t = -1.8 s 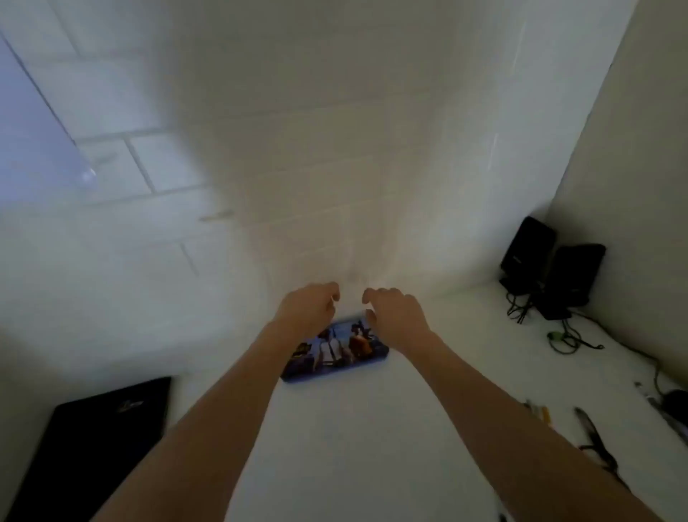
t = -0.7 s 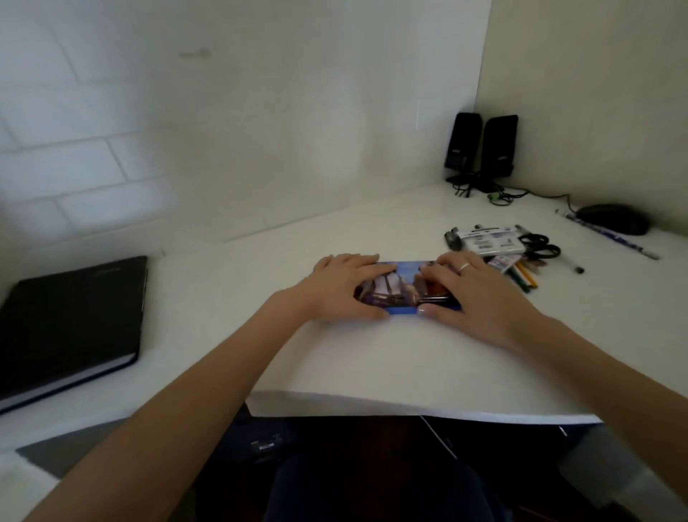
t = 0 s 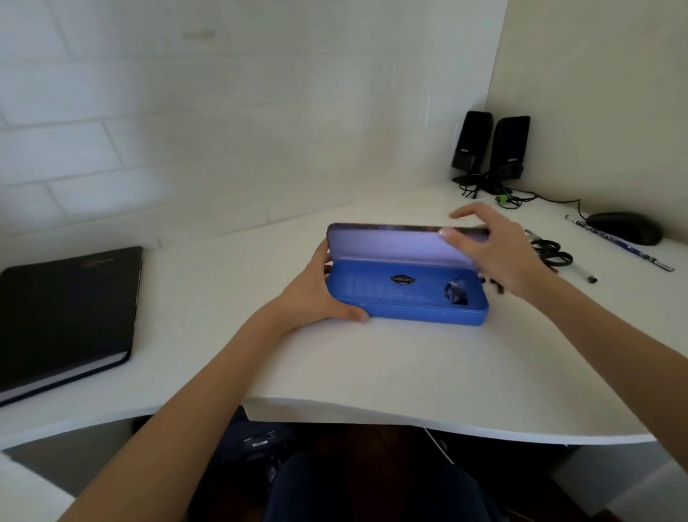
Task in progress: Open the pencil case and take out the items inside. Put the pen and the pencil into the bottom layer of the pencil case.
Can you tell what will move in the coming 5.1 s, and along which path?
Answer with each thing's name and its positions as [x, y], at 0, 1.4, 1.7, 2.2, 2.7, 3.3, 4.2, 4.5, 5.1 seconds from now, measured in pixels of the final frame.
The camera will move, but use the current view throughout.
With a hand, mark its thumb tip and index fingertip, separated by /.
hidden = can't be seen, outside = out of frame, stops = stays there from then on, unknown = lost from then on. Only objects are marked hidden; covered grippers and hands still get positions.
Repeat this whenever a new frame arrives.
blue hinged pencil case: [406, 276] [387, 263] [349, 255] [348, 239] stops
blue inner tray: [406, 288] [387, 261] [413, 239] [389, 305] [426, 303] stops
white eraser in printed sleeve: [514, 270] [514, 270] [514, 270] [514, 270] [512, 267] [509, 263] [448, 258] stops
left hand: [368, 318]/[343, 238] [373, 304]/[339, 231] [355, 282]/[318, 238] [313, 268]/[319, 245] [330, 272]/[329, 265] [346, 271]/[333, 290] [380, 265]/[382, 269] stops
right hand: [439, 228]/[448, 222] [417, 231]/[418, 237] [450, 220]/[450, 226] [414, 279]/[416, 284] [501, 251]/[485, 245] [500, 267]/[502, 248] [499, 264]/[509, 267] [476, 269]/[499, 272] [499, 267]/[500, 250]

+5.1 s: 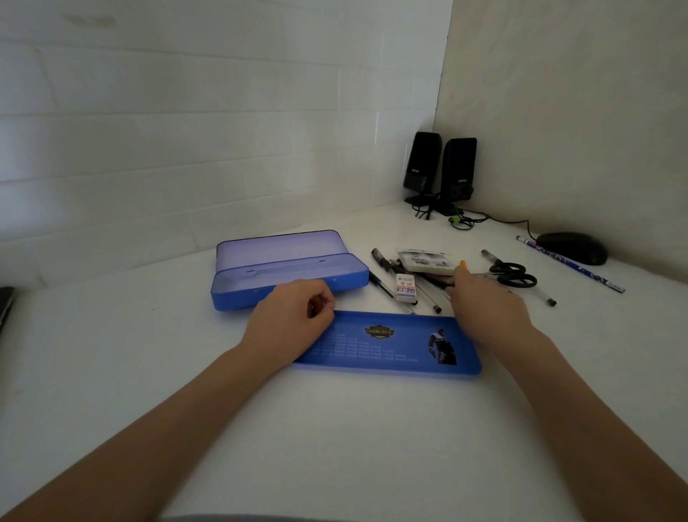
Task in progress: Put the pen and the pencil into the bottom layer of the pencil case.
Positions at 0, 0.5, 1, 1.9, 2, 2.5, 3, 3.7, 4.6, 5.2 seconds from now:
black pencil: [432, 280] [402, 271] [363, 324] [373, 323] [372, 322] [364, 324] stops
orange pencil: [463, 267] [463, 267] [463, 267] [459, 284] [451, 284] [379, 325] [353, 328] [369, 325] stops
white pencil: hidden hidden hidden hidden hidden hidden hidden hidden [443, 299] [374, 276]
left hand: [331, 304]/[333, 309] [315, 284]/[319, 288] [335, 318]/[341, 304] [324, 312]/[340, 308] [323, 313]/[341, 308] [319, 314]/[313, 298] [311, 307]/[313, 301] [328, 328]/[328, 309] [331, 326]/[330, 308] [324, 324]/[323, 306]
right hand: [459, 296]/[458, 276] [427, 266]/[421, 276] [395, 326]/[407, 326] [469, 293]/[477, 302] [463, 288]/[466, 293] [405, 325]/[402, 328] [367, 328]/[384, 329] [443, 294]/[455, 302] [450, 302]/[467, 318] [418, 272]/[419, 287]

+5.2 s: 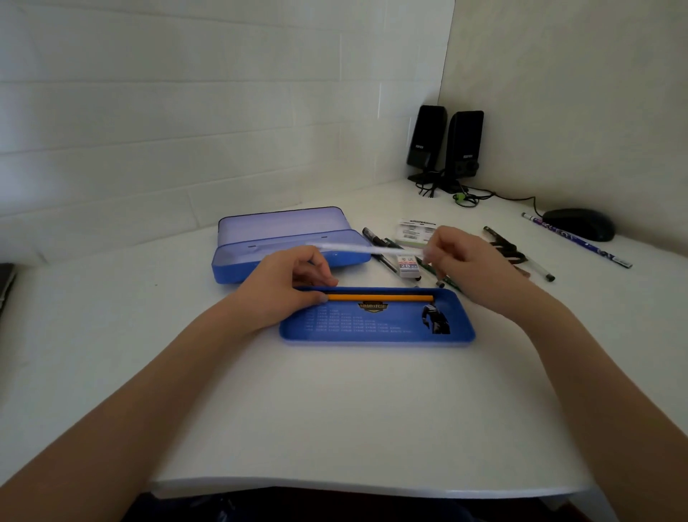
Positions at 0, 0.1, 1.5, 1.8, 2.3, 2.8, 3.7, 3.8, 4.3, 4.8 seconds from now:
white pencil: [378, 250] [373, 264] [366, 301] [366, 302] [366, 301] [376, 297] stops
green pencil: [432, 270] [432, 270] [433, 268] [425, 259] [374, 264] [363, 306] [375, 305] [379, 304] stops
blue patterned pencil: [576, 240] [576, 240] [576, 240] [576, 240] [576, 240] [576, 240] [572, 237] [573, 237] [567, 237] [543, 212]
left hand: [327, 299]/[326, 281] [321, 299]/[325, 279] [324, 304]/[320, 290] [324, 303]/[320, 291] [323, 304]/[321, 289] [332, 310]/[333, 285] [335, 308]/[342, 289] [339, 306]/[345, 289] [344, 308]/[347, 294] [345, 307]/[347, 292]
right hand: [423, 246]/[424, 261] [416, 255]/[422, 268] [443, 275]/[450, 278] [451, 264]/[458, 268] [404, 269]/[411, 272] [375, 307]/[396, 306] [567, 244]/[569, 226] [567, 251]/[573, 241] [574, 251]/[575, 247] [562, 226]/[549, 208]

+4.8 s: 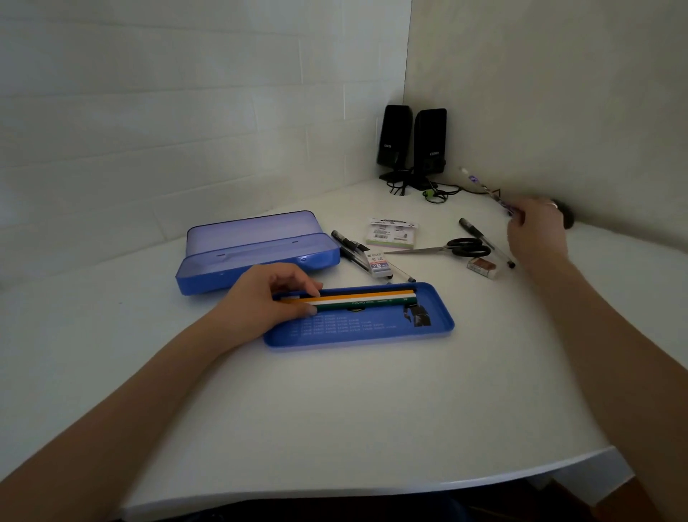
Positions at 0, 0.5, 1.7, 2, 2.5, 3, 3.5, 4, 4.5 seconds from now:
green pencil: [355, 305] [339, 304] [345, 302] stops
blue patterned pencil: [505, 205] [355, 307] [354, 304] [355, 302] [353, 303] stops
clear pen with black cap: [374, 256] [374, 256] [374, 256] [359, 248] [334, 287] [318, 310] stops
clear pen with black cap: hidden hidden hidden hidden [349, 252] [349, 252] [353, 253] [364, 251] [336, 288]
left hand: [317, 311]/[317, 296] [300, 312]/[310, 287] [310, 314]/[318, 287] [309, 315]/[317, 288] [303, 314]/[313, 282] [308, 319]/[320, 287] stops
right hand: [523, 217]/[510, 200] [381, 304]/[380, 304] [436, 240]/[441, 240] [398, 265]/[395, 258] [381, 298]/[362, 291] [370, 276]/[377, 272] [376, 274]/[396, 268] [383, 255]/[386, 258] [382, 282]/[370, 283]

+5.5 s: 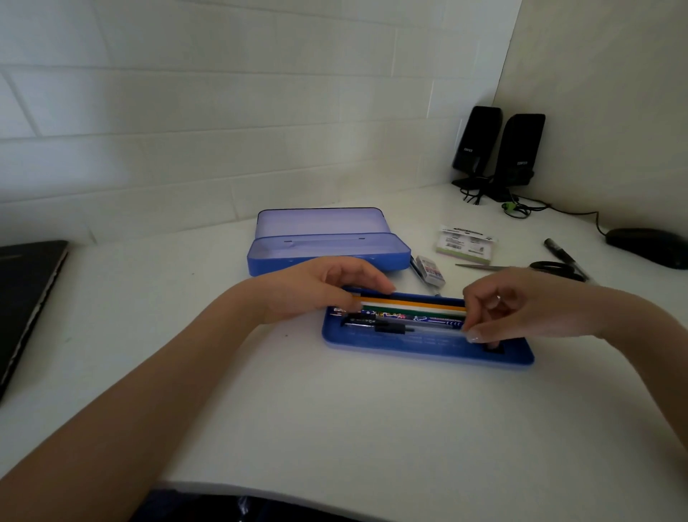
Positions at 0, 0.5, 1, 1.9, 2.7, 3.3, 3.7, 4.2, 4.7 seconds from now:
clear pen with black cap: [421, 274] [421, 274] [436, 262] [416, 309] [443, 320] [412, 320] stops
clear pen with black cap: [573, 264] [573, 264] [573, 264] [573, 264] hidden hidden [571, 263] [573, 266] [440, 275]
left hand: [355, 312]/[387, 292] [380, 318]/[400, 301] [377, 332]/[402, 305] [375, 329]/[393, 300] [351, 328]/[395, 300] [369, 329]/[400, 301] [371, 331]/[402, 301] [367, 339]/[402, 301] [360, 335]/[375, 298]
right hand: [460, 336]/[474, 339] [442, 286]/[434, 285] [442, 279]/[451, 280] [465, 320]/[463, 304] [509, 335]/[495, 312] [495, 259]/[508, 259] [575, 266]/[564, 260] [587, 273]/[586, 276] [461, 288]/[450, 279]

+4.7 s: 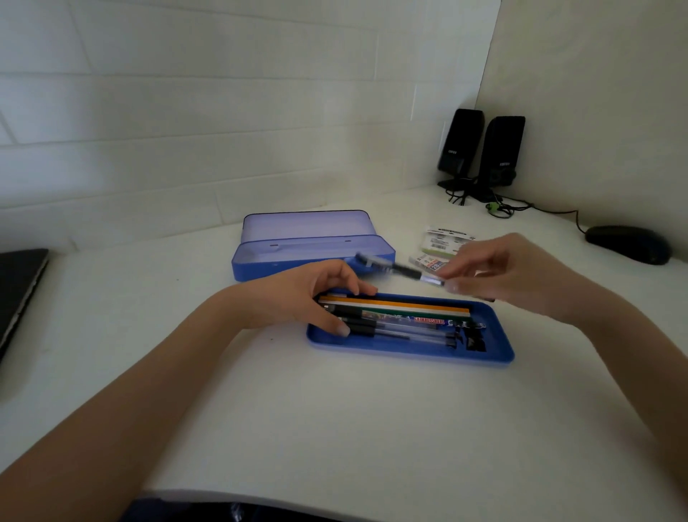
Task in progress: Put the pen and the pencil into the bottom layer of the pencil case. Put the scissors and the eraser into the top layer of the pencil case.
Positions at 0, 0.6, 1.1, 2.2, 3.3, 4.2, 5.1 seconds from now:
blue hinged pencil case: [313, 243] [313, 243] [313, 243] [312, 246] [364, 288] [370, 292] [370, 292]
blue inner tray: [409, 328] [409, 328] [409, 327] [392, 322] [260, 254] [256, 258] [253, 260]
clear pen with black cap: [421, 276] [381, 342] [391, 346] hidden hidden hidden hidden
black-handled scissors: [509, 268] [509, 268] [509, 268] [509, 268] [509, 268] [489, 270] [392, 274]
left hand: [346, 336]/[360, 299] [350, 316]/[357, 301] [356, 350]/[386, 295] [377, 351]/[390, 291] [282, 271]/[250, 259] [288, 260]/[282, 255] [284, 260]/[283, 255]
right hand: [443, 288]/[432, 279] [399, 344]/[399, 344] [480, 256]/[473, 240] [369, 271]/[361, 261] [438, 332]/[444, 337] [510, 271]/[496, 268] [400, 266]/[385, 265]

